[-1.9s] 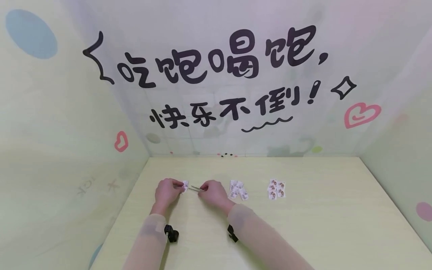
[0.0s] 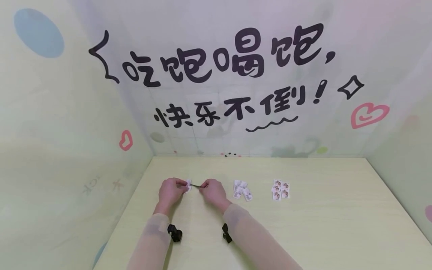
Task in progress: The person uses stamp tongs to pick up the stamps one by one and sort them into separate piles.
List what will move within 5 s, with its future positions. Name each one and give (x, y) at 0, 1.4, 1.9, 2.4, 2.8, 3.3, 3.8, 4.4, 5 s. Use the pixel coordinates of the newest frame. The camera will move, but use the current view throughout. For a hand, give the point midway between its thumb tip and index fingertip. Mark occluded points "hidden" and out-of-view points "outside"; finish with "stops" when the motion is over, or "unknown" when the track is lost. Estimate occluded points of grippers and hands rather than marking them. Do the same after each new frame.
metal stamp tongs: (198, 186) (223, 187) (231, 188) (238, 187) (243, 188) (246, 192) (244, 192) (244, 191) (240, 189)
white and purple stamp: (189, 184) (212, 184) (220, 184) (228, 184) (232, 184) (236, 188) (234, 189) stops
left hand: (181, 186) (200, 184) (193, 185) (181, 186) (177, 187) stops
right hand: (193, 189) (220, 190) (228, 191) (236, 191) (241, 192) (243, 195) (241, 194) (240, 194) (235, 193)

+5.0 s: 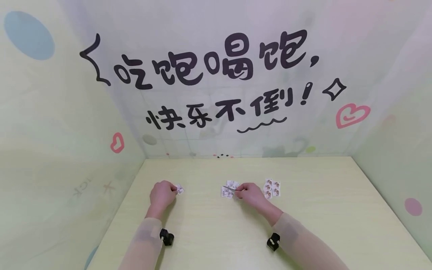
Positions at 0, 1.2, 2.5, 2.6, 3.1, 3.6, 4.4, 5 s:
metal stamp tongs: (232, 189) (196, 192) (192, 190) stops
right hand: (228, 193) (193, 194) (186, 193) stops

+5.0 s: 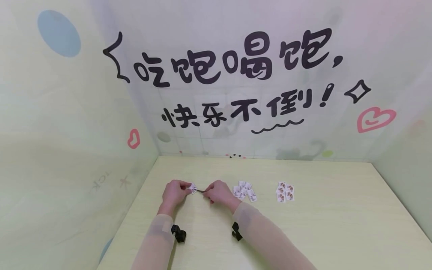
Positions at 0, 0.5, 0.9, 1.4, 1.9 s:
metal stamp tongs: (202, 191) (208, 194) (232, 205) (237, 209) hidden
white and purple stamp: (192, 188) (199, 190) (222, 201) (227, 204) hidden
left hand: (185, 187) (190, 187) (214, 197) (219, 204) unknown
right hand: (197, 194) (203, 196) (226, 209) (231, 213) unknown

